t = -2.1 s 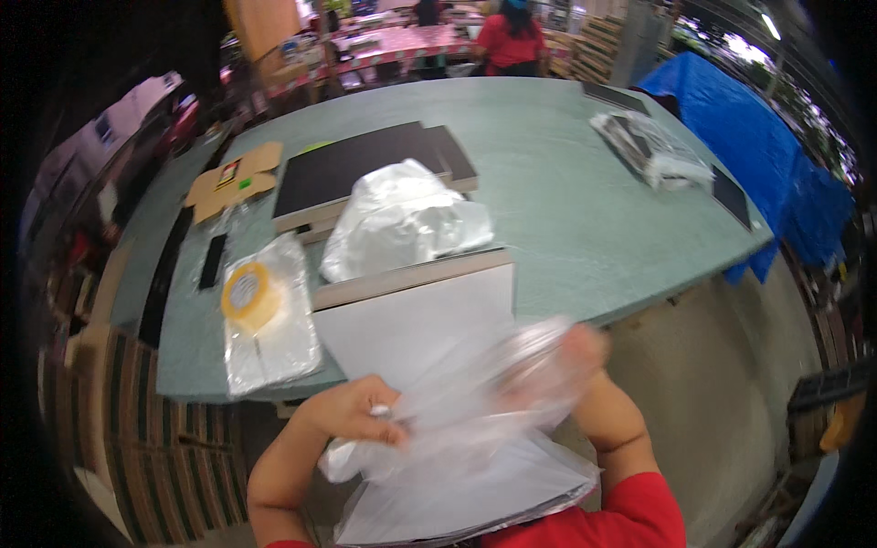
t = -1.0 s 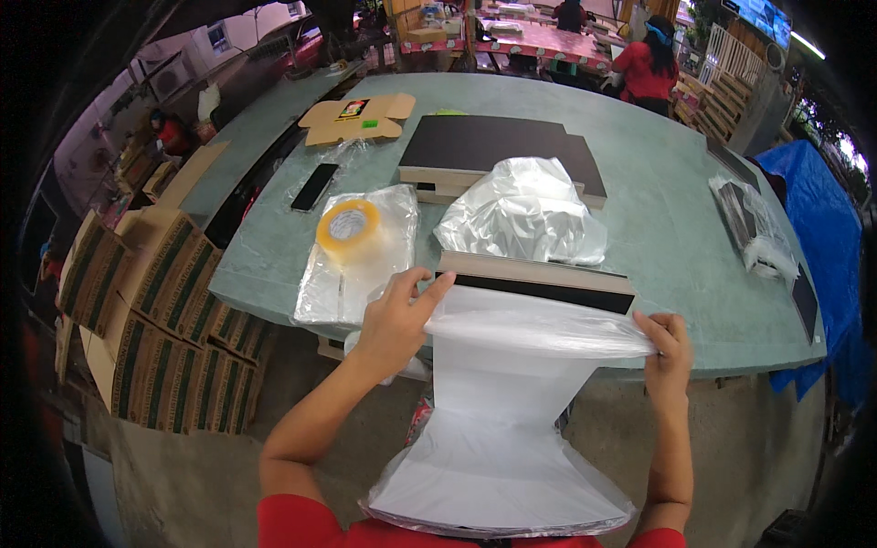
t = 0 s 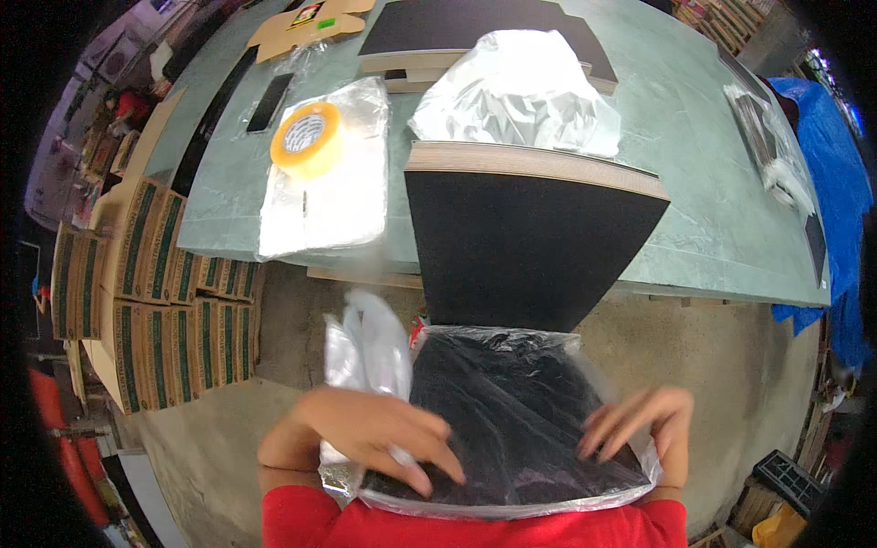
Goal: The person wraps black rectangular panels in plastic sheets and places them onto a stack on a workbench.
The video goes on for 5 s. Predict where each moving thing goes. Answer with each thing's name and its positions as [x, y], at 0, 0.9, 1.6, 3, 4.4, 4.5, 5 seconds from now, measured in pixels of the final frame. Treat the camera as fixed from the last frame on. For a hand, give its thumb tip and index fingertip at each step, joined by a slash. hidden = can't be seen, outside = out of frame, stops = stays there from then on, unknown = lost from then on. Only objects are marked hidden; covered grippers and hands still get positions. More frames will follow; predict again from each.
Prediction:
black and white panel: [504, 415] [501, 437] stops
clear plastic bag: [504, 415] [501, 437] stops
clear plastic bag: hidden hidden [552, 318] [525, 358] [494, 401] [537, 355] [565, 279]
bunch of clear plastic bags: [367, 359] [497, 306] [491, 307] [368, 279] [419, 342] [422, 332] [402, 367]
left hand: [437, 442]/[458, 423] [477, 267]/[475, 244] [548, 330]/[553, 282] [443, 299]/[442, 292] [449, 432]/[471, 432] [436, 405]/[450, 395] [388, 314]/[381, 312]
right hand: [639, 434]/[601, 429] [557, 355]/[541, 316] [564, 313]/[563, 317] [566, 310]/[562, 324] [585, 418]/[571, 401] [582, 387]/[578, 362] [667, 252]/[676, 222]

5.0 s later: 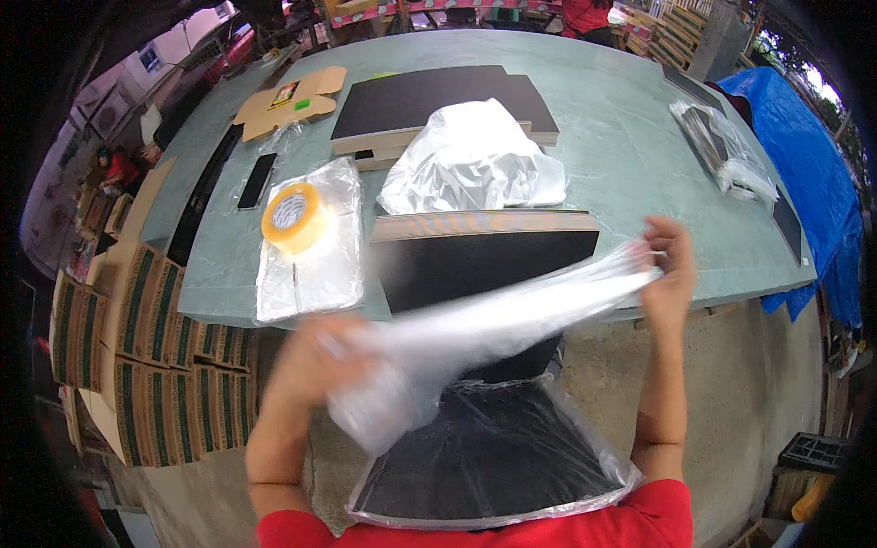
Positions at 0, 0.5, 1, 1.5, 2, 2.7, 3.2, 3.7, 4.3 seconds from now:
black and white panel: [480, 281] [484, 298] [469, 420] [473, 459] [478, 456] stops
clear plastic bag: [500, 315] [484, 308] [467, 423] [473, 459] [478, 456] stops
clear plastic bag: hidden hidden hidden hidden hidden [493, 366] [478, 350] [478, 338] [472, 332]
bunch of clear plastic bags: [381, 408] [396, 383] [342, 377] [367, 417] [369, 379] [408, 407] [410, 378] [371, 361] [338, 369]
left hand: [364, 365]/[359, 364] [332, 313]/[352, 271] [389, 404]/[395, 396] [391, 392]/[385, 383] [447, 402]/[446, 398] [457, 384]/[459, 363] [473, 327]/[469, 324] [483, 365]/[471, 363] [474, 374]/[460, 370]
right hand: [603, 274]/[604, 247] [614, 298]/[596, 259] [556, 380]/[548, 381] [557, 362]/[553, 355] [493, 426]/[484, 405] [517, 345]/[514, 328] [492, 393]/[485, 371] [499, 347]/[500, 359] [475, 345]/[468, 357]

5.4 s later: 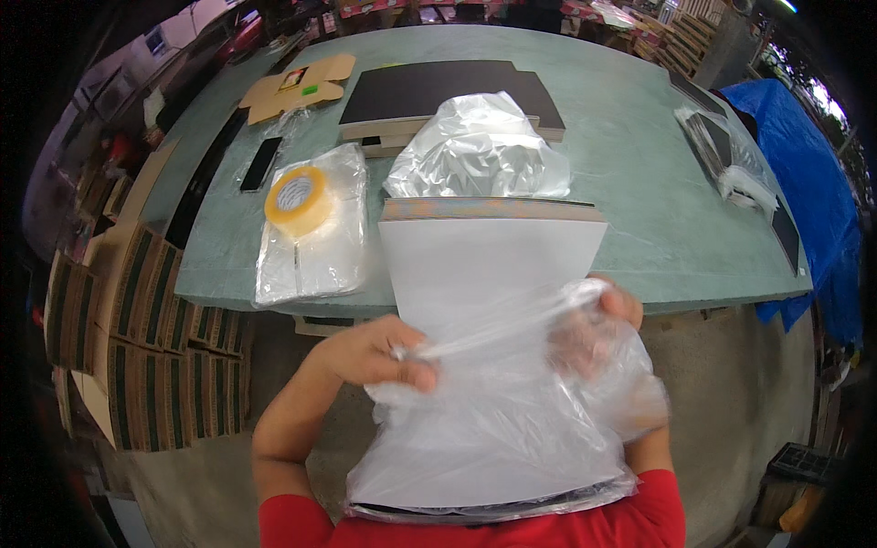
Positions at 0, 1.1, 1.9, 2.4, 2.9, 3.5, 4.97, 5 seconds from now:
black and white panel: [486, 281] [502, 288] [482, 449] [482, 456] [496, 442] stops
clear plastic bag: [514, 349] [513, 266] [482, 448] [482, 456] [496, 442] stops
clear plastic bag: hidden hidden hidden hidden hidden [518, 357] [497, 413] [515, 390]
bunch of clear plastic bags: [404, 404] [380, 334] [373, 400] [375, 360] [469, 336] [445, 337] [446, 372] [422, 396]
left hand: [425, 364]/[431, 363] [361, 264]/[391, 213] [408, 365]/[402, 357] [468, 381]/[463, 377] [464, 293]/[458, 276] [510, 353]/[509, 330] [421, 435]/[441, 427] [429, 435]/[442, 424]
right hand: [555, 358]/[545, 384] [621, 274]/[612, 226] [568, 350]/[567, 344] [492, 409]/[485, 389] [512, 379]/[502, 349] [541, 333]/[544, 342] [565, 417]/[569, 407] [574, 401]/[577, 388]

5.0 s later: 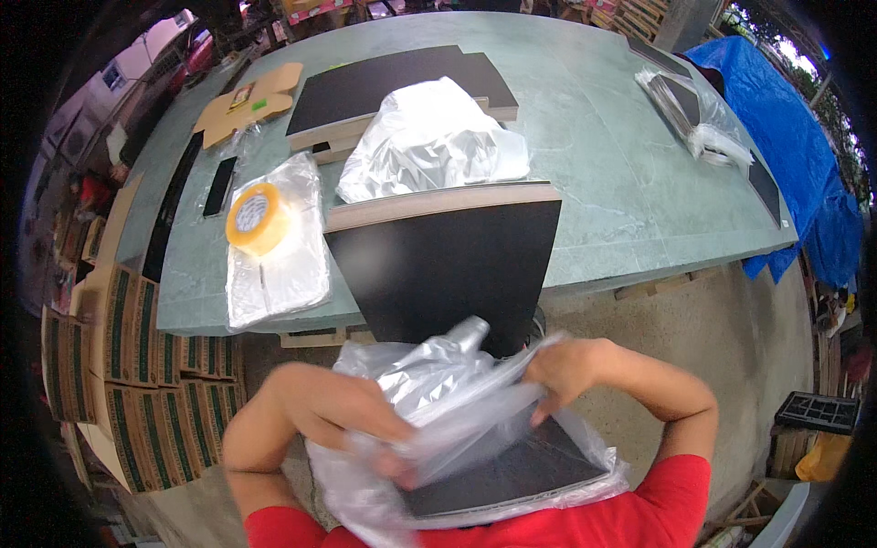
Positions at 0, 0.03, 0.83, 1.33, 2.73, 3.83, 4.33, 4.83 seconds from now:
black and white panel: [449, 277] [449, 277] [449, 277] [444, 297] [458, 389] [457, 446] stops
clear plastic bag: [466, 418] [482, 390] [445, 360] [428, 265] [458, 389] [457, 446] stops
bunch of clear plastic bags: [397, 390] [383, 415] [296, 351] [360, 351] [350, 420] [457, 339] [391, 367] [372, 377]
left hand: [383, 458]/[404, 446] [397, 453]/[409, 439] [354, 377]/[352, 370] [295, 278]/[292, 229] [389, 378]/[383, 378] [449, 332]/[445, 261] [414, 323]/[411, 277] [342, 339]/[345, 341]
right hand: [544, 407]/[547, 394] [550, 388]/[553, 373] [547, 384]/[552, 377] [567, 251]/[540, 204] [515, 359]/[519, 355] [454, 341]/[451, 319] [490, 348]/[484, 337] [547, 296]/[540, 303]

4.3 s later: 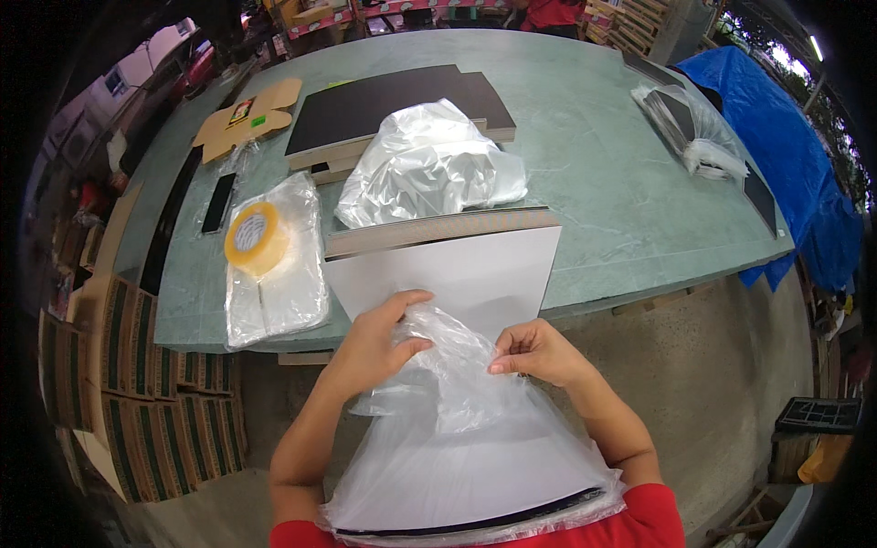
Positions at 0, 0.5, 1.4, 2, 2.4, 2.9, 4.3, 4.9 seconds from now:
clear plastic bag: [459, 359] [450, 348] [451, 354] [481, 344] [445, 388] [484, 356] [465, 321] [386, 298]
bunch of clear plastic bags: [397, 384] [376, 393] [384, 394] [330, 392] [396, 362] [354, 363] [294, 335] [340, 369]
left hand: [421, 341]/[419, 297] [348, 355]/[351, 356] [411, 337]/[402, 342] [457, 384]/[457, 360] [410, 348]/[417, 364] [395, 413]/[398, 401] [364, 378]/[363, 370] [296, 311]/[289, 297]
right hand: [493, 368]/[487, 356] [550, 318]/[543, 325] [523, 343]/[514, 346] [519, 321]/[521, 298] [481, 434]/[481, 430] [551, 376]/[542, 351] [588, 341]/[593, 332] [577, 272]/[577, 241]

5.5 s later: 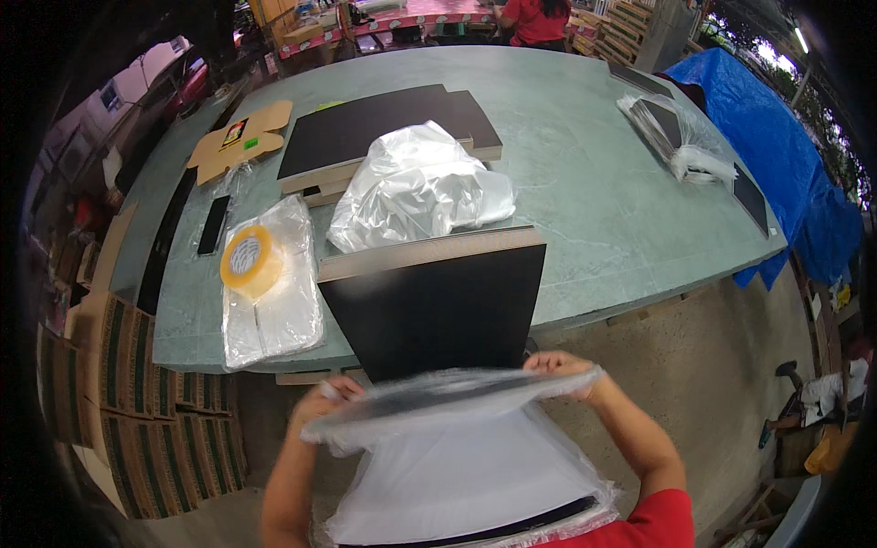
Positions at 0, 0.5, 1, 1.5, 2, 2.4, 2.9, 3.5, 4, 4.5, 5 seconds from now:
black and white panel: [449, 400] [473, 451] [467, 468] [458, 479] stops
clear plastic bag: [449, 403] [471, 452] [467, 469] [458, 479] stops
clear plastic bag: hidden hidden hidden hidden [454, 382] [451, 380] [453, 378] [405, 368] [478, 364] [433, 453] [465, 362]
bunch of clear plastic bags: [336, 425] [375, 428] [347, 396] [463, 332] [415, 386] [397, 384] [347, 380] [361, 399] [347, 378] [397, 400] [335, 351]
left hand: [346, 409]/[354, 393] [393, 408]/[386, 407] [441, 440]/[440, 429] [449, 344]/[444, 318] [416, 361]/[411, 350] [405, 343]/[399, 324] [295, 368]/[298, 364] [320, 350]/[325, 354] [451, 383]/[446, 379] [365, 431]/[386, 447] [373, 402]/[372, 394]
right hand: [548, 377]/[526, 373] [528, 382]/[526, 383] [484, 438]/[474, 424] [460, 351]/[453, 339] [484, 355]/[463, 325] [472, 361]/[476, 362] [545, 332]/[544, 338] [500, 358]/[490, 367] [504, 353]/[484, 345] [500, 482]/[513, 475] [552, 381]/[553, 370]

